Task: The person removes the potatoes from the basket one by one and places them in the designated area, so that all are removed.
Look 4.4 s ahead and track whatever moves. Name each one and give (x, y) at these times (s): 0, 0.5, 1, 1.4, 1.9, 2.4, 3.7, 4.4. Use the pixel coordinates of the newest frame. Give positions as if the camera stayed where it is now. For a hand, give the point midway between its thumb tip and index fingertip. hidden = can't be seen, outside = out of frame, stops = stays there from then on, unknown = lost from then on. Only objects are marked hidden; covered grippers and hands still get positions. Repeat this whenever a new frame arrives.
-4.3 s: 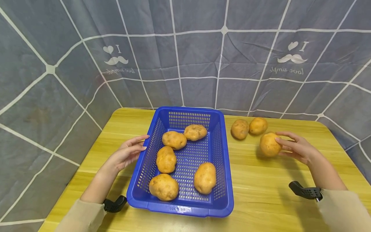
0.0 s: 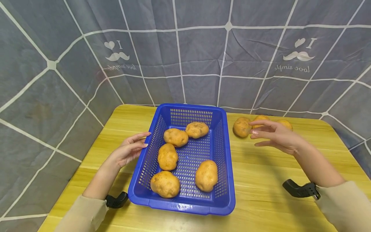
smooth yellow potato: (206, 176) (206, 176) (206, 176) (206, 176) (206, 176) (206, 176) (207, 181) (196, 177)
right hand: (250, 130) (224, 137) (204, 141) (197, 139) (190, 147) (195, 165) (198, 179) (187, 171)

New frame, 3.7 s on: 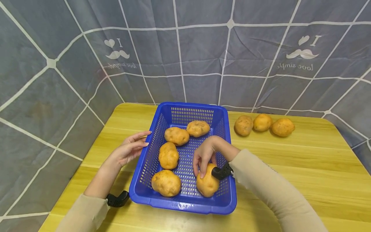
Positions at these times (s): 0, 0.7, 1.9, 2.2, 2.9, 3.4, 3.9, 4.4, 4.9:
smooth yellow potato: (208, 180) (197, 177) (197, 158) (200, 152) (216, 136) (232, 132) (242, 134) (250, 138) (255, 147)
right hand: (198, 178) (188, 171) (192, 151) (196, 145) (215, 128) (233, 126) (243, 127) (252, 132) (256, 139)

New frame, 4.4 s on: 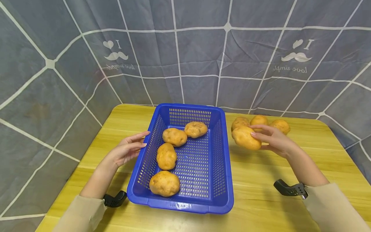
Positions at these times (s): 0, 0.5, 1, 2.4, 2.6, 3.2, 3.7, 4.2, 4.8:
smooth yellow potato: (247, 138) (252, 148) (249, 149) (246, 148) stops
right hand: (249, 132) (253, 140) (251, 142) (252, 139) (255, 136) (256, 123) (235, 109) (213, 107) (195, 114)

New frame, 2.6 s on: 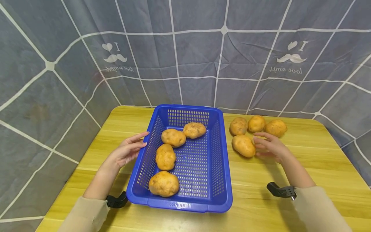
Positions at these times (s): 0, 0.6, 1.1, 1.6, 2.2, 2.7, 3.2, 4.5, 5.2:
long blemished potato: (194, 130) (194, 130) (194, 130) (194, 130) (194, 130) (195, 131) (196, 134) (192, 138) (191, 133)
right hand: (252, 136) (253, 122) (232, 110) (211, 108) (194, 114) (193, 121) (191, 127) (187, 131) (189, 124)

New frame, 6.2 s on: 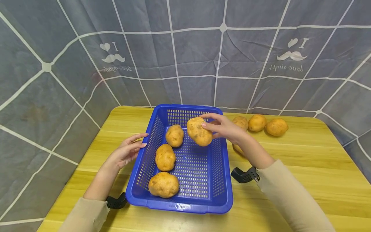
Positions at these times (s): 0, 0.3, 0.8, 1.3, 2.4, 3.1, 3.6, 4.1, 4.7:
long blemished potato: (199, 131) (207, 130) (219, 129) (230, 131) (253, 131) (263, 135) (266, 139) (267, 143) (265, 146)
right hand: (200, 121) (208, 120) (220, 120) (232, 120) (256, 122) (269, 128) (272, 132) (272, 136) (270, 139)

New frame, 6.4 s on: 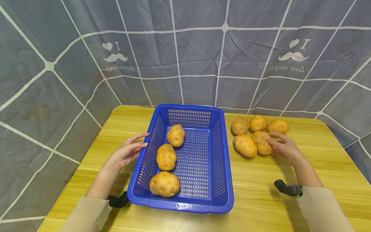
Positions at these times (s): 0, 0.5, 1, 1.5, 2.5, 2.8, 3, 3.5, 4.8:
right hand: (265, 136) (273, 133) (272, 126) (259, 119) (220, 110) (211, 110) (205, 111) (192, 113) (179, 125)

